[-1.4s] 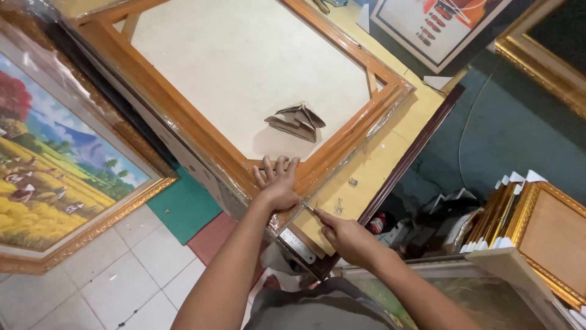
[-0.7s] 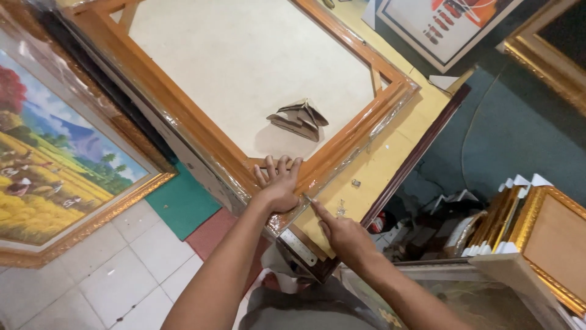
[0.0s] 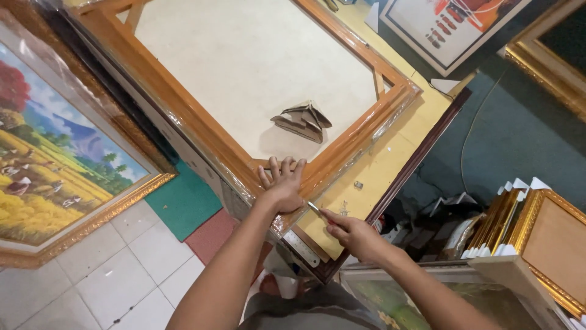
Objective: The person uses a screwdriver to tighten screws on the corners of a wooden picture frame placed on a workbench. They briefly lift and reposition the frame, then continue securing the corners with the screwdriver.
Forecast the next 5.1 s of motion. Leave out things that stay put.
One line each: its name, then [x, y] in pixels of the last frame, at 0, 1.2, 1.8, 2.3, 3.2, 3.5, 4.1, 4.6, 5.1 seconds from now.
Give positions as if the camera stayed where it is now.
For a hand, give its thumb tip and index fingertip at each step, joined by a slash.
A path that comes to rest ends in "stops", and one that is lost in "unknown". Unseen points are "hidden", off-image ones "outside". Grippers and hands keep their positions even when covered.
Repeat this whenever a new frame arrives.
red-handled screwdriver: [324, 216] [326, 215] [321, 212] [320, 215] [316, 193] [321, 186] [315, 189] stops
right hand: [327, 227]/[319, 211] [328, 220]/[321, 209] [326, 220]/[317, 204] [314, 220]/[312, 210] [304, 211]/[304, 207] [306, 198]/[310, 194] [302, 202]/[308, 204] [302, 204]/[308, 210] [301, 203]/[310, 210]

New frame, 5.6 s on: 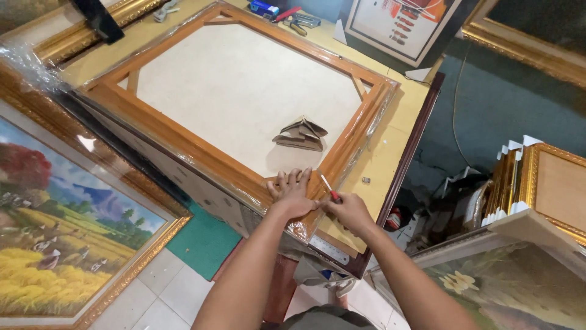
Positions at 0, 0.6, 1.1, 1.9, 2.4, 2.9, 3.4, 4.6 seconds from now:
red-handled screwdriver: [333, 194] [375, 196] [367, 202] [345, 231] [345, 193] [335, 204] [332, 204] [344, 238]
left hand: [319, 205]/[309, 171] [323, 217]/[308, 171] [322, 205]/[309, 171] [320, 214]/[309, 170] [316, 211]/[307, 172] [318, 209]/[307, 171] [319, 209]/[308, 172] [315, 229]/[308, 173]
right hand: [322, 204]/[328, 211] [365, 208]/[367, 212] [362, 214]/[363, 198] [347, 241]/[341, 224] [333, 203]/[338, 195] [319, 210]/[327, 203] [320, 212]/[330, 206] [348, 251]/[339, 233]

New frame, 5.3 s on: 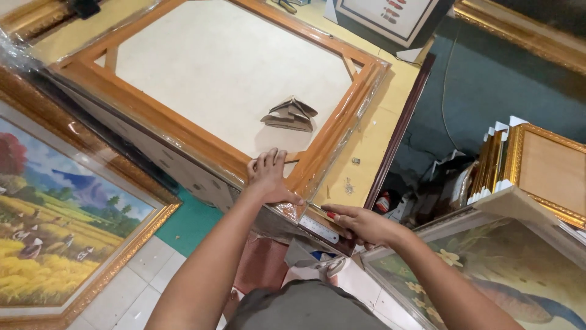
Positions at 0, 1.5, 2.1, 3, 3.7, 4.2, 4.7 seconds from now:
red-handled screwdriver: [331, 214] [328, 212] [326, 214] [322, 226] [313, 231] [312, 195] [308, 193]
right hand: [340, 217]/[330, 209] [328, 215]/[321, 205] [326, 216]/[319, 205] [327, 222]/[314, 220] [315, 225]/[312, 244] [302, 205]/[306, 197] [300, 201]/[309, 204]

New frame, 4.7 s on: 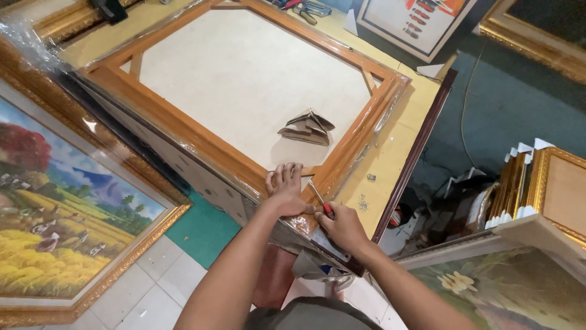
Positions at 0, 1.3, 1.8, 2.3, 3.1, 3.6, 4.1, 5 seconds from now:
red-handled screwdriver: [327, 208] [330, 214] [330, 210] [328, 205] [329, 208] [334, 204] [373, 198] [343, 211]
left hand: [316, 211]/[301, 168] [316, 210]/[300, 168] [318, 211]/[300, 168] [317, 209]/[300, 168] [316, 209]/[300, 168] [317, 209]/[300, 168] [316, 210]/[301, 169] [305, 240]/[306, 239]
right hand: [318, 217]/[327, 219] [317, 225]/[323, 225] [317, 219]/[325, 220] [317, 212]/[318, 208] [318, 222]/[321, 218] [324, 214]/[334, 216] [358, 205]/[364, 207] [345, 220]/[350, 215]

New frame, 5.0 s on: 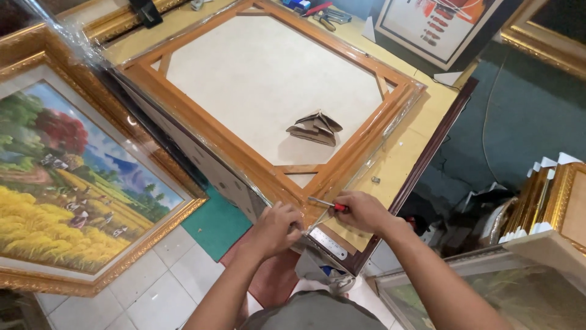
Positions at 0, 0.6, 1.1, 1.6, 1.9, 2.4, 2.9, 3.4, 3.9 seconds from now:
red-handled screwdriver: [337, 207] [331, 218] [357, 197] [367, 196] [354, 194] [346, 193] stops
bunch of folded cardboard corner protectors: [315, 128] [315, 128] [315, 128] [315, 128] [315, 128] [315, 128] [315, 128] [318, 128] [380, 151]
left hand: [297, 231]/[298, 230] [298, 239]/[300, 236] [301, 237]/[292, 235] [278, 177]/[283, 174] [226, 170]/[236, 167] [213, 182]/[219, 182] [256, 176]/[262, 178] [304, 135]/[321, 109] [367, 152]/[386, 133]
right hand: [338, 216]/[343, 211] [325, 226]/[328, 223] [336, 207]/[344, 206] [341, 195]/[370, 175] [340, 186]/[366, 175] [362, 198]/[375, 190] [360, 197]/[372, 200] [355, 156]/[363, 156] [394, 189]/[399, 187]

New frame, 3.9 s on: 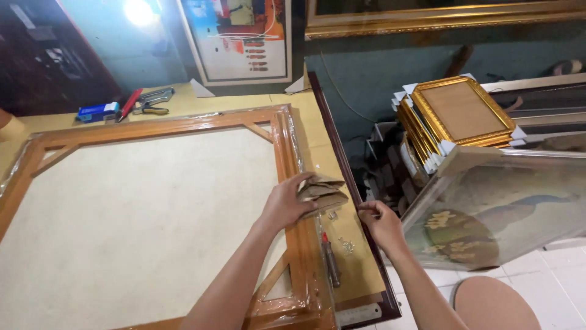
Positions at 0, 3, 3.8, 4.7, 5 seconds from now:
plastic-wrapped wooden picture frame with canvas: [146, 229] [146, 229] [170, 209] [168, 198] [151, 185]
bunch of folded cardboard corner protectors: [321, 193] [246, 201] hidden hidden hidden
left hand: [317, 207]/[314, 176] [28, 317]/[53, 309] [25, 165]/outside outside outside
right hand: [360, 213]/[359, 206] [149, 209]/[174, 199] [150, 152]/[156, 121] [118, 118]/[131, 99] [55, 93]/[71, 65]

